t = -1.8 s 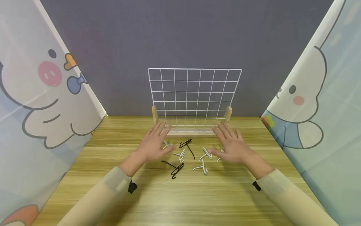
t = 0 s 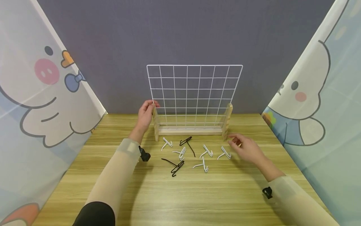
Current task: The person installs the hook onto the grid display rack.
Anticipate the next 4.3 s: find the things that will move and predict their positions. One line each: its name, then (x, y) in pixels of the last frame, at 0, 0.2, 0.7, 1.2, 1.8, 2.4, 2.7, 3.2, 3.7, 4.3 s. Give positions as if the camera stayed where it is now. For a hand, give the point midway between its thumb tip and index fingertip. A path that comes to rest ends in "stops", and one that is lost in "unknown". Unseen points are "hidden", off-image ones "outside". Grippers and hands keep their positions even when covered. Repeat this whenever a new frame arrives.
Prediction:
right hand: (231, 141) (232, 141) (232, 150) (232, 159) (232, 155) (232, 152) (235, 154) (232, 160) stops

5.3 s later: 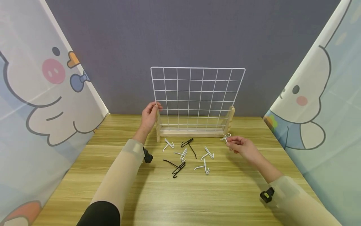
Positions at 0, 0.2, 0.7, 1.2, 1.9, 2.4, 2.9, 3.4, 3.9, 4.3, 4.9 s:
white wire hook: (226, 138) (226, 135) (225, 123) (224, 107) (223, 89) (222, 85) (221, 87) stops
right hand: (229, 145) (228, 141) (227, 128) (225, 112) (223, 92) (222, 87) (222, 87) (222, 87) (226, 94) (223, 113) (217, 144)

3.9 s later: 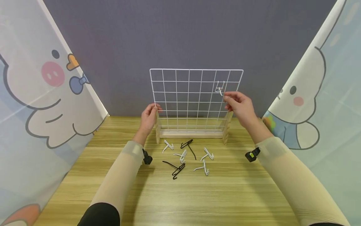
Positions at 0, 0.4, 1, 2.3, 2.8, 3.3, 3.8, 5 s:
white wire hook: (207, 154) (207, 154) (207, 154) (208, 154) (208, 153) (213, 151) stops
right hand: (226, 95) (222, 114) (217, 145) (212, 159) (214, 157) (218, 152) (219, 151) (216, 149)

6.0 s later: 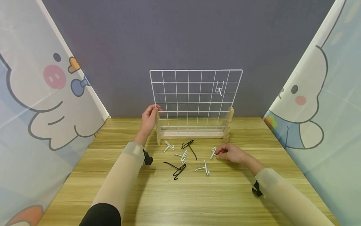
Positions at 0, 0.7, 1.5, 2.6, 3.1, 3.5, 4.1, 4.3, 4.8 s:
white wire hook: (214, 153) (214, 153) (215, 151) (210, 147) (207, 135) (203, 120) (196, 103) (196, 99) (195, 97)
right hand: (217, 158) (217, 160) (218, 157) (213, 153) (209, 140) (205, 126) (196, 108) (196, 103) (194, 100)

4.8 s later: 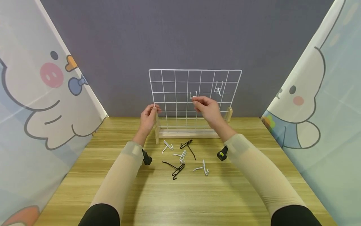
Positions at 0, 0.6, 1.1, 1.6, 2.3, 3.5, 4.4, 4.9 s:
white wire hook: (203, 168) (203, 168) (203, 168) (203, 168) (203, 168) (204, 168) (208, 163) (209, 160)
right hand: (193, 100) (193, 100) (192, 100) (194, 102) (201, 131) (205, 166) (214, 164) (216, 161)

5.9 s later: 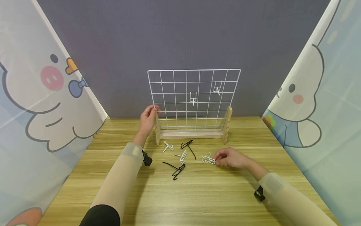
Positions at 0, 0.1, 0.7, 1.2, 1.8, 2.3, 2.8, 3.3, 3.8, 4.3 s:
white wire hook: (209, 159) (209, 160) (209, 160) (212, 159) (210, 157) (210, 155) (209, 150) (209, 142) (212, 130) (216, 115)
right hand: (217, 166) (217, 166) (210, 159) (216, 163) (214, 163) (214, 162) (212, 157) (210, 147) (212, 134) (216, 118)

